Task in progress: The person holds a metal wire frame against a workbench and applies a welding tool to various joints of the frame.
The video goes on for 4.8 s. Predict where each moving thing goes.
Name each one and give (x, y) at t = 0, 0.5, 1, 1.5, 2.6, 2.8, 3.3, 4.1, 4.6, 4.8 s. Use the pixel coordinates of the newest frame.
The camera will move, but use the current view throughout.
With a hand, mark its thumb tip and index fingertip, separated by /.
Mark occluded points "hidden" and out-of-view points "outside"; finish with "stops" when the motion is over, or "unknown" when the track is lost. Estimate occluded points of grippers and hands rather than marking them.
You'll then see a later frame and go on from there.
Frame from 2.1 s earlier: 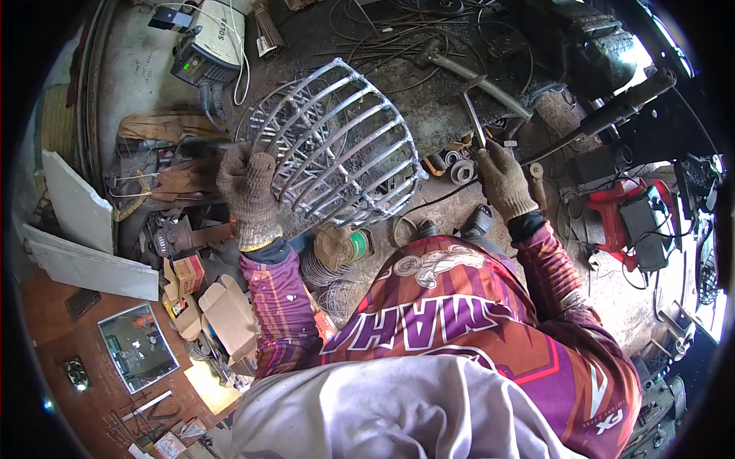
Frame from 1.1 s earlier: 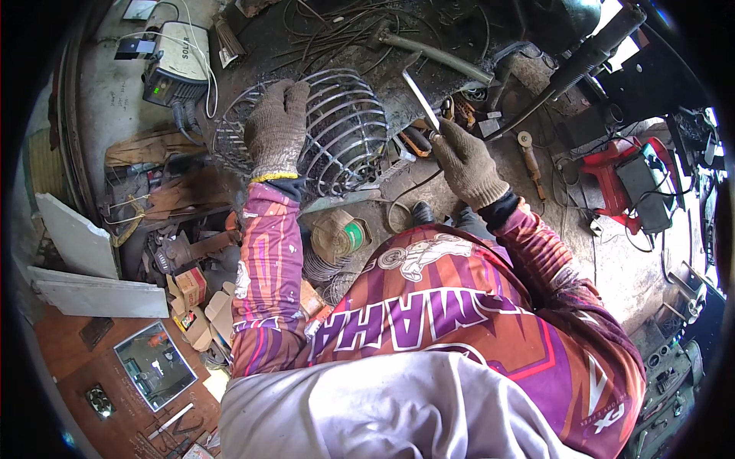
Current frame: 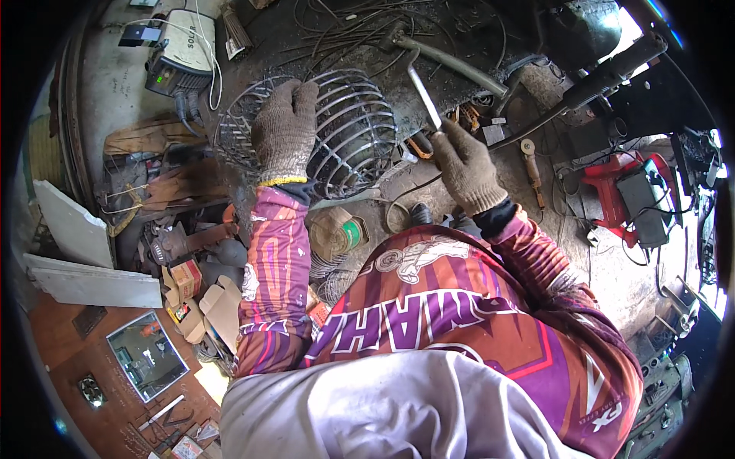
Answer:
T-shaped metal chipping hammer: (425, 96) (441, 102) (424, 113) (426, 106) (423, 78) (406, 98) (429, 74) (420, 92) (425, 83) (420, 97)
right hand: (433, 140)/(435, 131) (449, 149)/(453, 123) (439, 155)/(441, 127) (439, 153)/(444, 128) (436, 137)/(438, 104) (430, 138)/(429, 105) (438, 118)/(440, 91) (444, 129)/(439, 99) (441, 138)/(443, 105) (441, 140)/(439, 109)

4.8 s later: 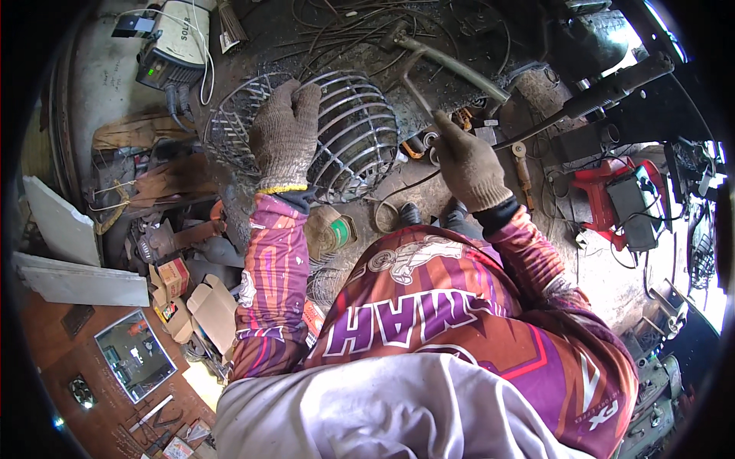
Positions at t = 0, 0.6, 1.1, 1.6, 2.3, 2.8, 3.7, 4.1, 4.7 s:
curved metal wire cage frame: (336, 134) (338, 134) (336, 134) (337, 134) (333, 134) (336, 133) (336, 134) (335, 132) (325, 123)
T-shaped metal chipping hammer: (419, 99) (410, 104) (426, 81) (405, 81) (405, 85) (438, 126) (428, 125) (428, 117) (449, 117)
left hand: (316, 89)/(295, 85) (315, 90)/(294, 85) (316, 89)/(295, 85) (314, 91)/(295, 86) (312, 89)/(292, 85) (312, 87)/(294, 87) (311, 87)/(293, 87) (311, 87)/(292, 88) (295, 73)/(281, 92)
right hand: (439, 143)/(439, 111) (434, 149)/(432, 118) (445, 135)/(445, 105) (427, 128)/(427, 96) (426, 132)/(424, 102) (454, 178)/(458, 146) (450, 175)/(450, 143) (445, 172)/(446, 139) (458, 171)/(462, 140)

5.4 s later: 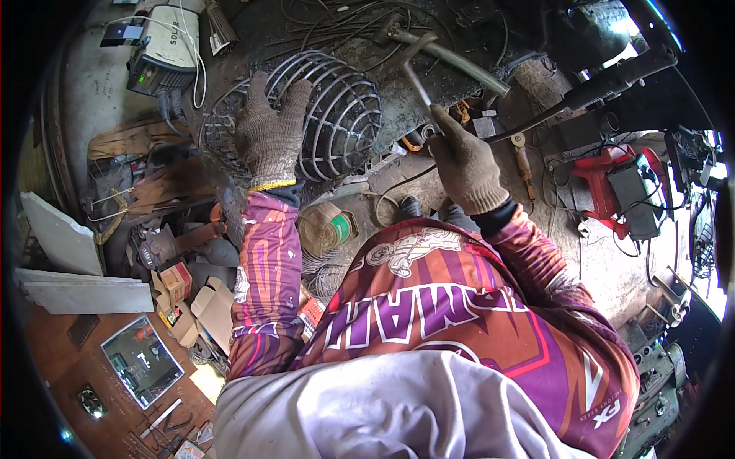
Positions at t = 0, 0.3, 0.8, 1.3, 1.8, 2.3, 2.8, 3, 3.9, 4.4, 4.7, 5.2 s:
T-shaped metal chipping hammer: (418, 86) (411, 85) (412, 107) (416, 102) (418, 120) (414, 122) (430, 121) (406, 132) (428, 121) (420, 122) (420, 123) (443, 110)
left hand: (306, 87)/(259, 79) (306, 87)/(260, 79) (305, 87)/(260, 77) (303, 85)/(261, 76) (302, 85)/(260, 76) (299, 85)/(259, 76) (299, 84)/(260, 77) (298, 85)/(259, 78) (296, 77)/(256, 76) (293, 78)/(253, 77) (293, 78)/(254, 78) (278, 78)/(262, 84)
right hand: (435, 143)/(435, 112) (429, 141)/(428, 108) (434, 158)/(433, 124) (433, 157)/(433, 122) (440, 175)/(440, 142) (437, 176)/(436, 142) (442, 179)/(442, 143) (436, 185)/(432, 151) (440, 183)/(444, 144) (437, 181)/(435, 147) (437, 181)/(435, 147) (457, 162)/(458, 132)

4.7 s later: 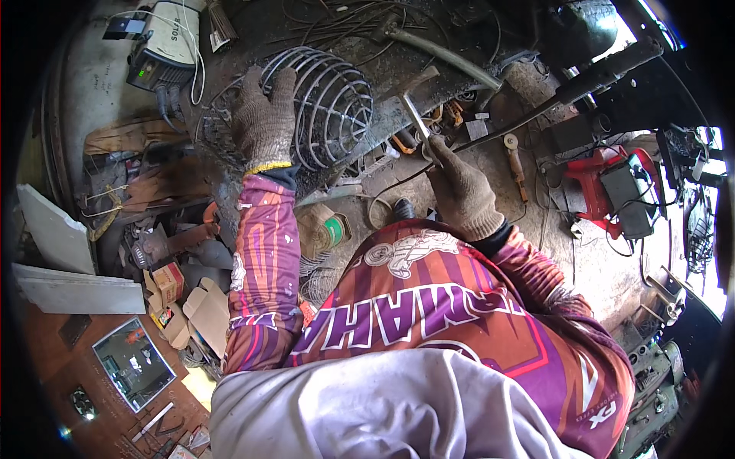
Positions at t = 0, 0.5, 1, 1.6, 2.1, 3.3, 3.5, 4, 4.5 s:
curved metal wire cage frame: (314, 109) (313, 106) (270, 113) (258, 141) (249, 143) (300, 127) stops
T-shaped metal chipping hammer: (416, 117) (438, 106) (436, 94) (416, 110) (417, 106) (430, 130) (421, 124) (401, 120) (412, 101)
left hand: (293, 72)/(255, 72) (278, 73)/(262, 79) (182, 145)/(194, 131) (184, 195)/(195, 166) (198, 197)/(195, 183) (272, 95)/(262, 101) (277, 91)/(257, 90) (308, 104)/(257, 87) (308, 106)/(259, 88)
right hand: (432, 174)/(430, 140) (452, 156)/(453, 127) (453, 142)/(454, 111) (432, 147)/(433, 122) (436, 136)/(438, 115) (443, 168)/(442, 142) (441, 168)/(440, 138) (426, 157)/(425, 126) (425, 152)/(425, 122)

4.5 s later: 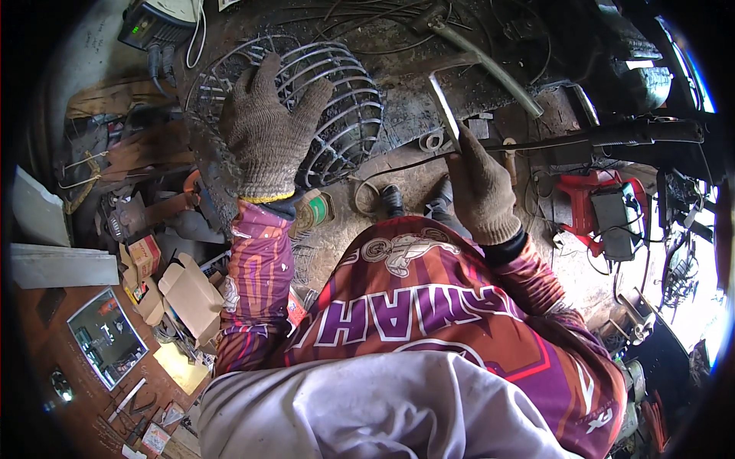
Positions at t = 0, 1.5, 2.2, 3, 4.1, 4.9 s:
T-shaped metal chipping hammer: (444, 106) (430, 118) (435, 117) (416, 104) (421, 113) (415, 98)
right hand: (449, 163)/(453, 130) (441, 166)/(445, 139) (441, 170)/(443, 144) (436, 145)/(438, 122) (436, 156)/(439, 134) (428, 142)/(426, 123)

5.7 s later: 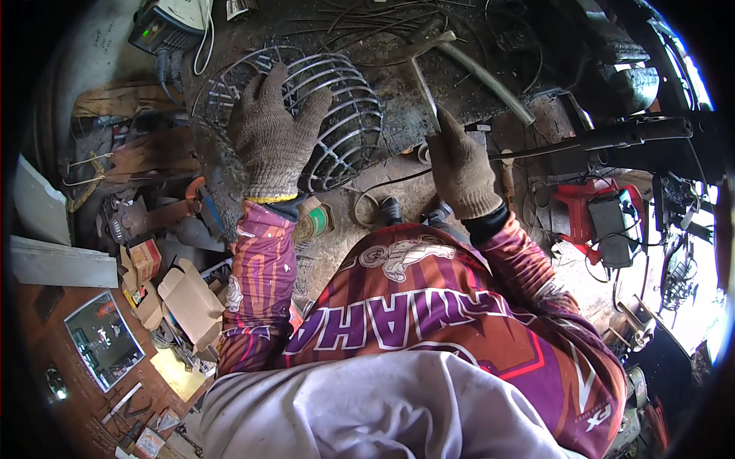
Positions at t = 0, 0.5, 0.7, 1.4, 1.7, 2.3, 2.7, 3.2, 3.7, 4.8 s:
curved metal wire cage frame: (320, 120) (320, 117) (313, 120) (278, 119) (270, 122) (265, 143) (281, 130) (317, 125) (323, 123) (326, 124)
T-shaped metal chipping hammer: (425, 88) (439, 112) (433, 115) (437, 108) (434, 106) (431, 107) (433, 108) (434, 107) (443, 127) (436, 114)
left hand: (329, 96)/(280, 67) (304, 75)/(281, 80) (298, 70)/(277, 86) (154, 157)/(173, 146) (150, 181)/(162, 153) (153, 211)/(161, 174) (160, 190)/(177, 174) (254, 103)/(249, 115) (319, 82)/(277, 62) (321, 93)/(276, 70)
right hand: (430, 138)/(434, 110) (449, 149)/(451, 127) (449, 154)/(451, 136) (452, 140)/(454, 133) (452, 137)/(454, 130) (448, 139)/(452, 131) (448, 139)/(451, 129) (442, 137)/(449, 133) (458, 166)/(458, 144) (450, 169)/(455, 134)

